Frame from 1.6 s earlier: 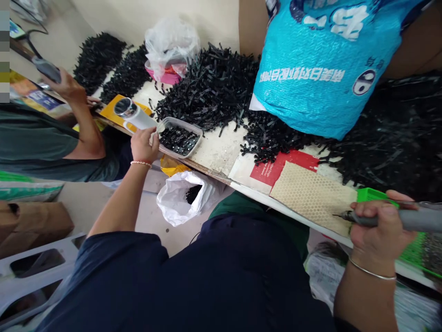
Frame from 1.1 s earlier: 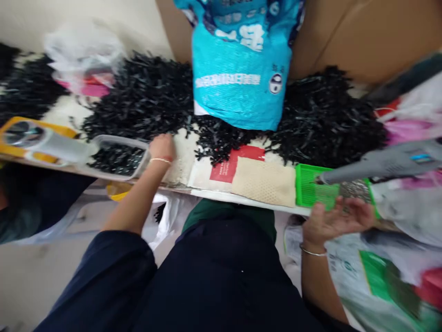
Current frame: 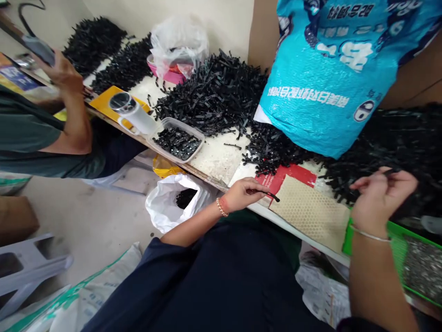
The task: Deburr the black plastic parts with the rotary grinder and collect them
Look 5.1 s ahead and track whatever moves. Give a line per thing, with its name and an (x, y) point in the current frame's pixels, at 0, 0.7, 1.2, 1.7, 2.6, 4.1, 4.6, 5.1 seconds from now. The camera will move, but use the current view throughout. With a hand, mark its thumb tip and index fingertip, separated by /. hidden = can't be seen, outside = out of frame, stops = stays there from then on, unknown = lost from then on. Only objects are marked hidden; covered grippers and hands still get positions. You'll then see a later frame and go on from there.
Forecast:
black plastic multi-arm part: (269, 194) (290, 205) (308, 219) (304, 217) (261, 192) (297, 230) (296, 231) (304, 226)
black plastic strip: (388, 172) (319, 216) (319, 233) (314, 231) hidden hidden hidden hidden
left hand: (265, 194)/(272, 191) (298, 206)/(287, 203) (319, 230)/(306, 226) (306, 226)/(300, 223) (265, 190)/(254, 196) (306, 237)/(295, 236) (303, 231)/(295, 228) (316, 244)/(304, 242)
right hand: (363, 175)/(379, 176) (317, 221)/(298, 214) (307, 229)/(306, 223) (305, 227)/(301, 222) (272, 166)/(271, 160) (302, 233)/(293, 213) (305, 239)/(302, 224) (306, 225)/(304, 211)

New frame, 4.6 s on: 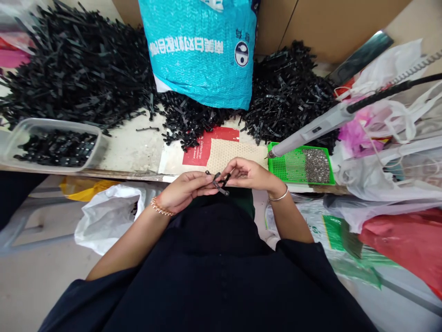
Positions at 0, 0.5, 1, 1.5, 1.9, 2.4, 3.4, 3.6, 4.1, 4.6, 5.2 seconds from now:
gray corded rotary tool: (314, 129) (314, 129) (314, 129) (314, 129) (314, 129) (314, 129) (314, 129) (351, 123) (355, 139) (355, 160) (346, 161)
black plastic multi-arm part: (218, 182) (222, 175) (222, 174) (218, 172) (217, 172) (216, 170) (232, 163) (251, 158) (258, 161) stops
left hand: (215, 178)/(217, 180) (226, 183)/(226, 188) (227, 182)/(224, 187) (226, 177)/(221, 184) (224, 176)/(218, 183) (221, 173)/(216, 179) (237, 161)/(229, 163) (256, 155)/(247, 156) (265, 161)/(254, 158) stops
right hand: (228, 185)/(226, 174) (223, 173)/(225, 163) (223, 172)/(225, 163) (220, 170)/(223, 166) (219, 166)/(222, 163) (215, 162)/(218, 161) unknown

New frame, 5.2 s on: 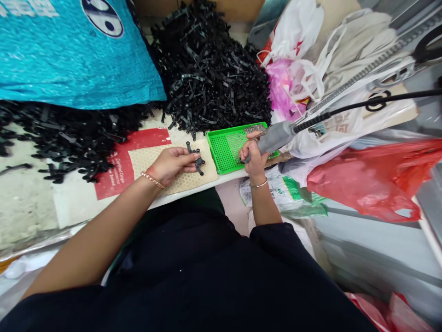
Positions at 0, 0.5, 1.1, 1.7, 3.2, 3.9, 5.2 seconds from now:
gray corded rotary tool: (269, 140) (288, 137) (236, 107) (233, 110) (276, 140) (270, 136) (270, 138)
right hand: (251, 140)/(250, 139) (266, 133)/(259, 130) (218, 97)/(206, 106) (214, 105)/(203, 112) (256, 138)/(255, 135) (252, 135)/(251, 133) (252, 137)/(253, 134)

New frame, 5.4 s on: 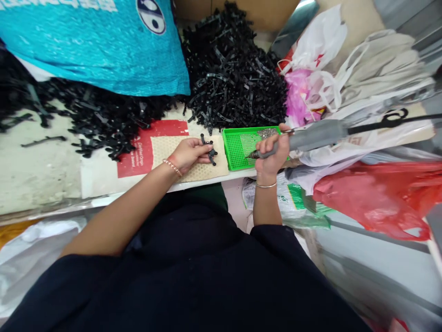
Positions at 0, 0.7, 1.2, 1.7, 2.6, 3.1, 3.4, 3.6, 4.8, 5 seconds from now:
gray corded rotary tool: (304, 139) (257, 118) (257, 122) (258, 123) (258, 125) (252, 124) (243, 120) (241, 118) (282, 133) (282, 133)
right hand: (282, 132)/(276, 129) (241, 116)/(230, 117) (235, 121)/(233, 120) (236, 121)/(234, 121) (234, 123)/(234, 121) (227, 126)/(227, 125) (218, 129)/(216, 128) (220, 129)/(215, 123) (265, 131)/(263, 129) (265, 131)/(263, 127)

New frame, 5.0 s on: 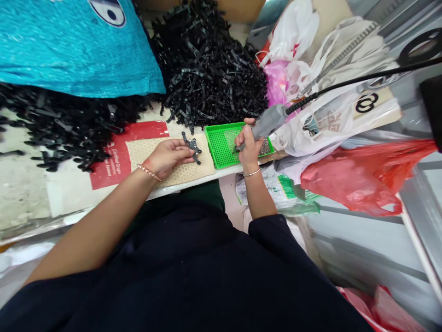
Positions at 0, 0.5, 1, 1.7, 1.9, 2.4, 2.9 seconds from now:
gray corded rotary tool: (264, 125) (261, 126) (251, 111) (229, 106) stops
right hand: (246, 125)/(244, 121) (243, 126)/(242, 126) (233, 104)/(224, 103) (208, 104)/(202, 104) (207, 104)/(205, 103) (203, 106)/(201, 104) (201, 107)/(203, 106)

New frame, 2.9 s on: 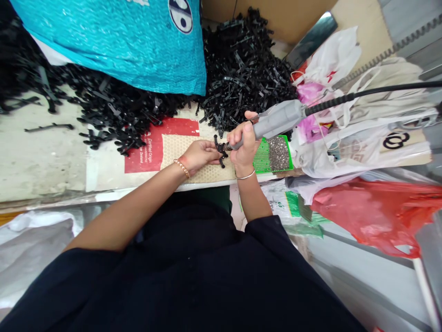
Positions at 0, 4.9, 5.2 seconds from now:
gray corded rotary tool: (271, 123) (298, 96) (298, 96)
left hand: (225, 157)/(220, 152) (44, 132)/(52, 117) (33, 126)/(47, 118)

